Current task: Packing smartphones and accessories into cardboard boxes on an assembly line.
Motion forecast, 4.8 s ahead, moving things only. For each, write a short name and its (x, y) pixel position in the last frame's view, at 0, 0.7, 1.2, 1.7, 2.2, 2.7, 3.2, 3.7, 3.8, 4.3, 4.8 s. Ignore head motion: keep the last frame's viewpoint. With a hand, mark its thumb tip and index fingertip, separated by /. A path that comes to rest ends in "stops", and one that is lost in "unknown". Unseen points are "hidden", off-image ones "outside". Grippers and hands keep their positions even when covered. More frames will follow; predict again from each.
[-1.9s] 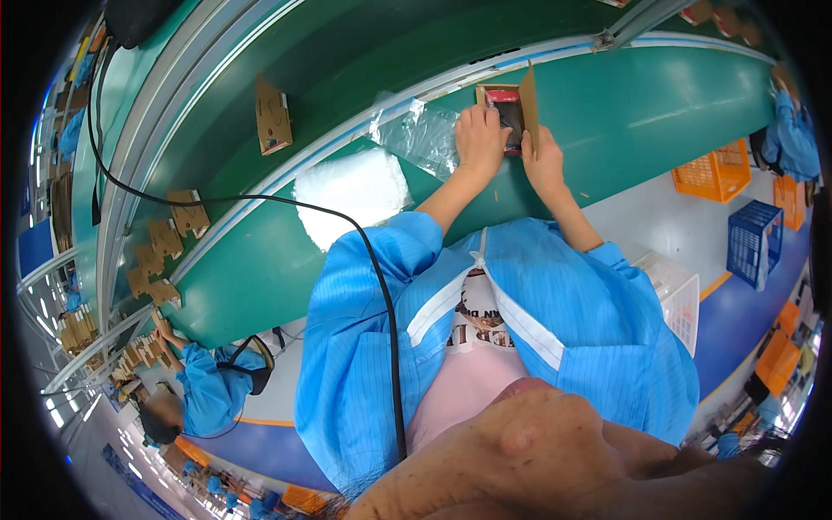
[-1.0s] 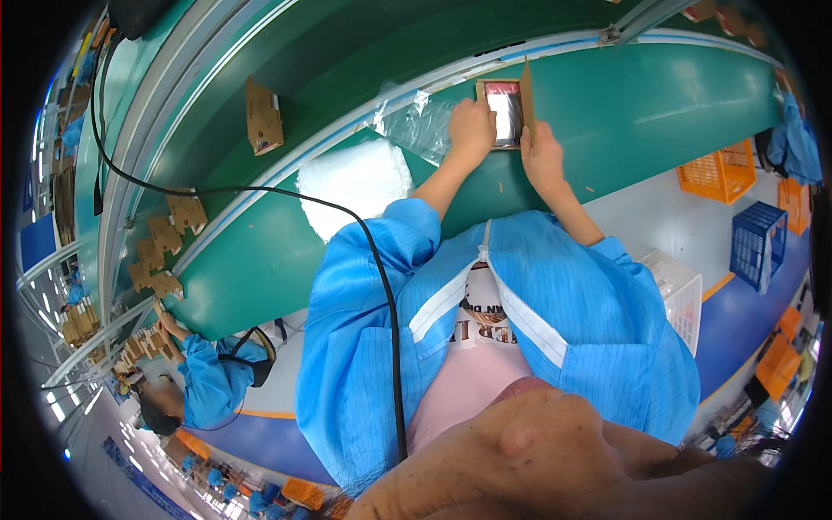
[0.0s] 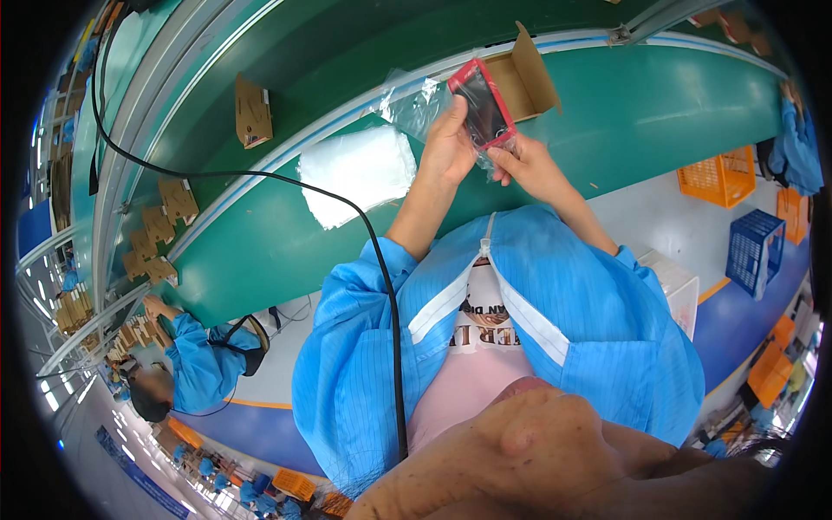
brown cardboard box: (523, 81) (523, 81) (516, 79) (477, 10) (419, 17) stops
brown cardboard box: hidden outside outside outside outside (573, 78) (548, 103) (614, 72) (620, 82) stops
red smartphone: (481, 105) (494, 84) (505, 80) (467, 12) (419, 16) stops
red smartphone: hidden hidden hidden hidden hidden hidden hidden (541, 102) (541, 102) (538, 101) (489, 142)
clear plastic bag: (482, 113) (490, 84) (505, 80) (467, 12) (419, 16) stops
clear plastic bag: (413, 107) (413, 107) (413, 107) (431, 91) (437, 83) (443, 95) (439, 114) (437, 114) (440, 112) (443, 117) (438, 112)
left hand: (451, 99)/(472, 96) (490, 80)/(479, 75) (517, 89)/(497, 59) (467, 129)/(461, 122) (471, 141)/(460, 133) (475, 138)/(462, 123) (466, 140)/(463, 136) (464, 139)/(463, 136) (463, 140)/(463, 136) (470, 143)/(470, 142) (452, 125)/(453, 122)
right hand: (491, 154)/(490, 152) (538, 135)/(553, 119) (528, 109)/(532, 105) (496, 32)/(503, 29) outside/(595, 6) (609, 98)/(606, 74) (576, 142)/(563, 124) (620, 98)/(623, 97) (616, 118)/(620, 127) (523, 90)/(533, 63) (506, 153)/(512, 150)

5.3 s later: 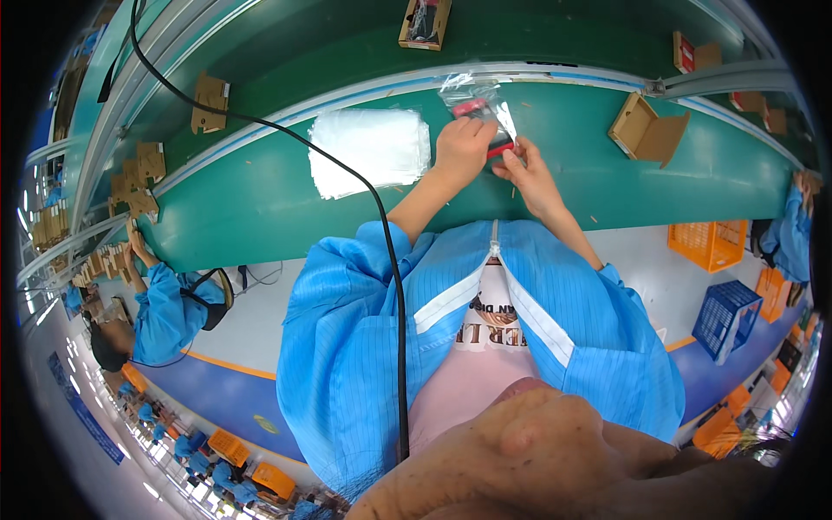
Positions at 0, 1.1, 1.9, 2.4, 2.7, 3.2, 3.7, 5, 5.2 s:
brown cardboard box: (646, 131) (646, 131) (574, 123) (575, 121) (578, 103) (443, 37) stops
brown cardboard box: (694, 55) (694, 55) (694, 55) (694, 55) (694, 55) (694, 55) (655, 34) (654, 156) (654, 156)
red smartphone: (485, 129) (510, 106) (574, 115) (565, 119) (571, 104) (435, 34) stops
clear plastic bag: (478, 109) (521, 109) (583, 111) (570, 118) (577, 102) (435, 34) stops
left hand: (489, 139)/(494, 130) (490, 100)/(493, 96) (552, 125)/(544, 101) (538, 127)/(550, 115) (513, 146)/(516, 128) (490, 175)/(488, 162) (493, 174)/(486, 167) (481, 163)/(480, 156) (487, 160)/(485, 155)
right hand: (507, 151)/(509, 141) (572, 152)/(579, 139) (570, 143)/(573, 137) (568, 138)/(571, 133) (578, 120)/(579, 124) (561, 59)/(578, 51) (654, 55)/(663, 68) (581, 137)/(602, 121) (563, 126)/(581, 100)

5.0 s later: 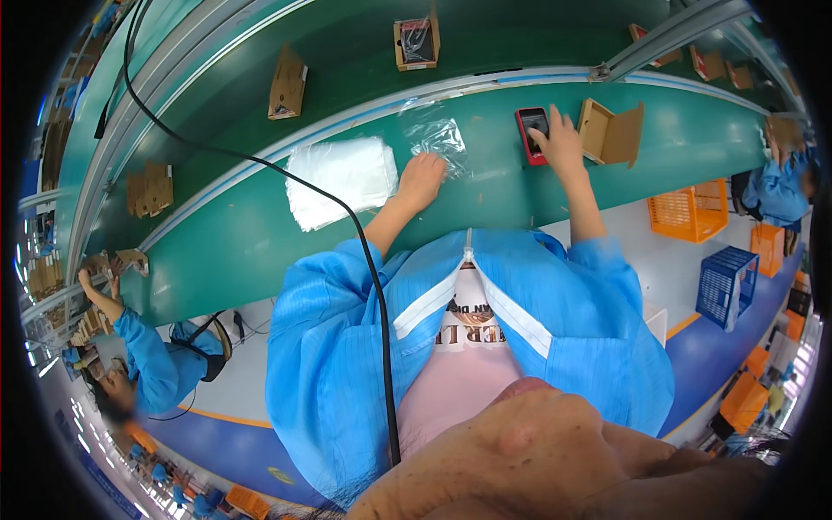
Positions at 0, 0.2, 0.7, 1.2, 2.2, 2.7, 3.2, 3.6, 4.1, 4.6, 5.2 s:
brown cardboard box: (608, 133) (608, 133) (608, 133) (608, 133) (608, 133) (608, 133) (502, 134) (479, 134) (472, 130) (435, 25) (435, 25)
brown cardboard box: (653, 45) (653, 45) (653, 45) (653, 45) (653, 45) (653, 45) (653, 45) (653, 45) (653, 45) (653, 45) (602, 33)
red smartphone: (533, 135) (531, 135) (482, 164) (471, 157) (478, 145) (426, 126) (474, 110) (468, 132) (465, 135) (438, 22) (438, 22)
clear plastic bag: (435, 140) (436, 137) (419, 137) (415, 134) (473, 142) (436, 130) (473, 108) (464, 130) (465, 135) (438, 22) (438, 22)
left hand: (446, 176)/(444, 170) (451, 173)/(449, 169) (451, 156)/(449, 158) (439, 149)/(438, 150) (481, 178)/(481, 175) (421, 131)/(424, 131) (466, 119)/(461, 107) (467, 146)/(453, 141) (463, 149)/(462, 127) (461, 152)/(455, 130) (462, 158)/(454, 135)
right hand: (536, 134)/(553, 114) (519, 128)/(531, 100) (499, 178)/(502, 172) (484, 177)/(490, 178) (494, 147)/(485, 147) (553, 171)/(558, 168) (523, 149)/(526, 156) (493, 155)/(496, 150) (492, 152)/(494, 149) (484, 80)/(497, 59) (592, 51)/(616, 64)

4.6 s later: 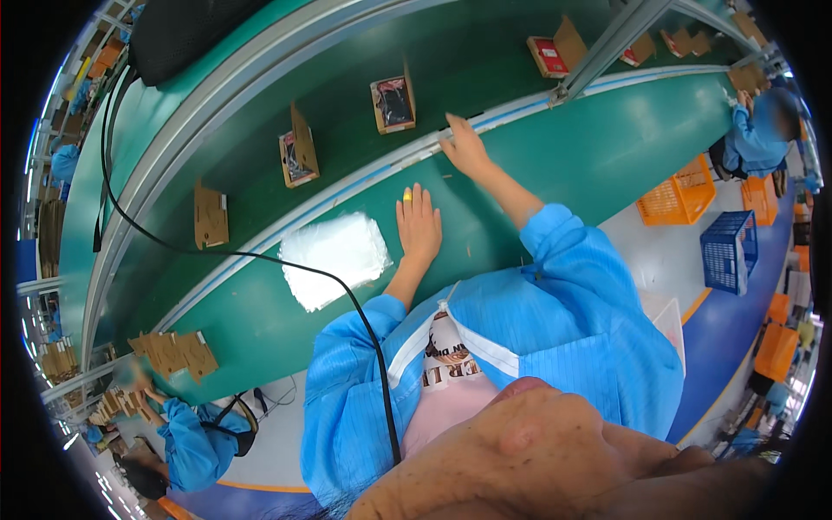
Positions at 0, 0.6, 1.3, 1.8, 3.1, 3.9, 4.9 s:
brown cardboard box: (556, 52) (546, 50) (497, 91) (510, 146) (538, 143) stops
red smartphone: hidden hidden hidden (484, 174) (480, 186) (437, 210) (428, 155)
clear plastic bag: hidden hidden hidden hidden (406, 221) (410, 207) (432, 155)
left hand: (438, 211)/(427, 192) (439, 216)/(428, 195) (435, 217)/(424, 198) (433, 213)/(424, 196) (421, 232)/(420, 232) (448, 235)/(450, 225) (439, 171)/(433, 160)
right hand: (444, 135)/(452, 111) (541, 72)/(568, 77) (523, 120)/(515, 100) (531, 166)/(528, 149) (487, 169)/(491, 173) (473, 214)/(469, 216) (551, 153)/(558, 152)

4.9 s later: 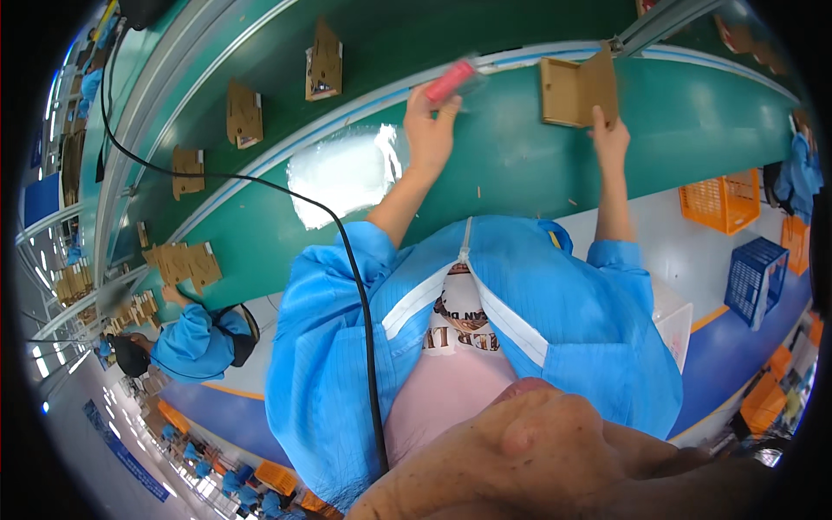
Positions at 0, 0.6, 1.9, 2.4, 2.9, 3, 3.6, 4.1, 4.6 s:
brown cardboard box: (577, 91) (495, 111) (470, 8) stops
brown cardboard box: hidden (640, 7) (640, 7) (640, 7) (626, 3) (625, 5) outside (539, 73) (596, 96)
red smartphone: (449, 82) (480, 109) (463, 10) stops
clear plastic bag: (454, 83) (478, 107) (463, 10) stops
clear plastic bag: hidden hidden (406, 143) (414, 140) (418, 138) (422, 138) (436, 137) stops
left hand: (456, 101)/(451, 88) (478, 123)/(459, 103) (427, 150)/(422, 149) (433, 151)/(431, 150) (443, 153)/(434, 149) (446, 154)/(437, 149) (462, 160)/(465, 151) (457, 167)/(458, 161) (460, 161)/(459, 155)
right hand: (595, 110)/(603, 111) (518, 133)/(518, 127) (518, 74)/(530, 60) (596, 30)/(614, 14) (592, 19)/(613, 6) (583, 21)/(603, 7) (580, 13)/(589, 16) (579, 95)/(577, 75) (614, 124)/(617, 120)

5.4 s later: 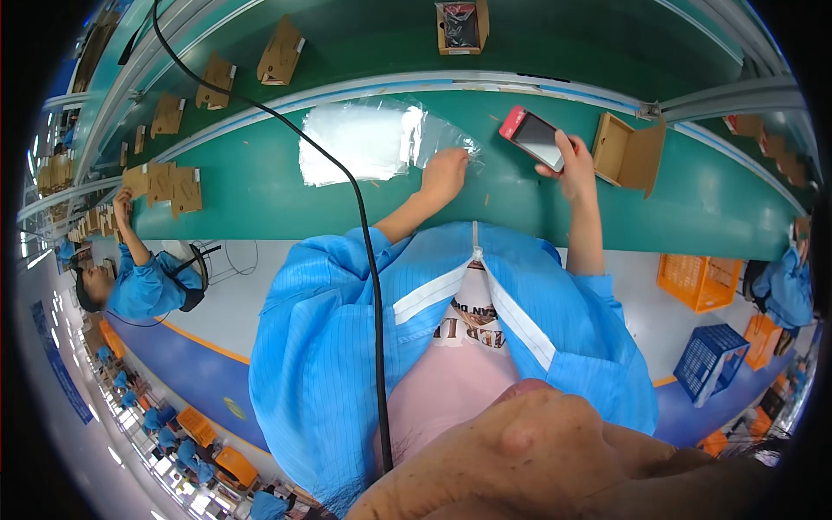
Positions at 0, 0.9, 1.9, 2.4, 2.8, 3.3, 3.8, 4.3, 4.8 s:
brown cardboard box: (627, 153) (627, 153) (627, 153) (526, 116) (518, 127) (517, 120) (535, 36) stops
red smartphone: (536, 140) (492, 159) (481, 102) (529, 128) (506, 128) (505, 124) (525, 40) stops
clear plastic bag: (445, 143) (474, 143) (486, 109) (524, 121) (503, 125) (504, 124) (525, 40) stops
left hand: (466, 162)/(466, 158) (501, 178)/(511, 169) (476, 106)/(477, 107) (512, 130)/(522, 115) (498, 131)/(487, 125) (488, 139)/(492, 120) (439, 147)/(437, 143) (470, 146)/(467, 145) (479, 137)/(476, 137)
right hand: (557, 134)/(553, 136) (545, 167)/(517, 162) (614, 194)/(624, 196) (540, 150)/(539, 146) (534, 147)/(538, 140) (542, 134)/(542, 132) (517, 117)/(525, 105) (474, 144)/(477, 149) (487, 140)/(486, 148)

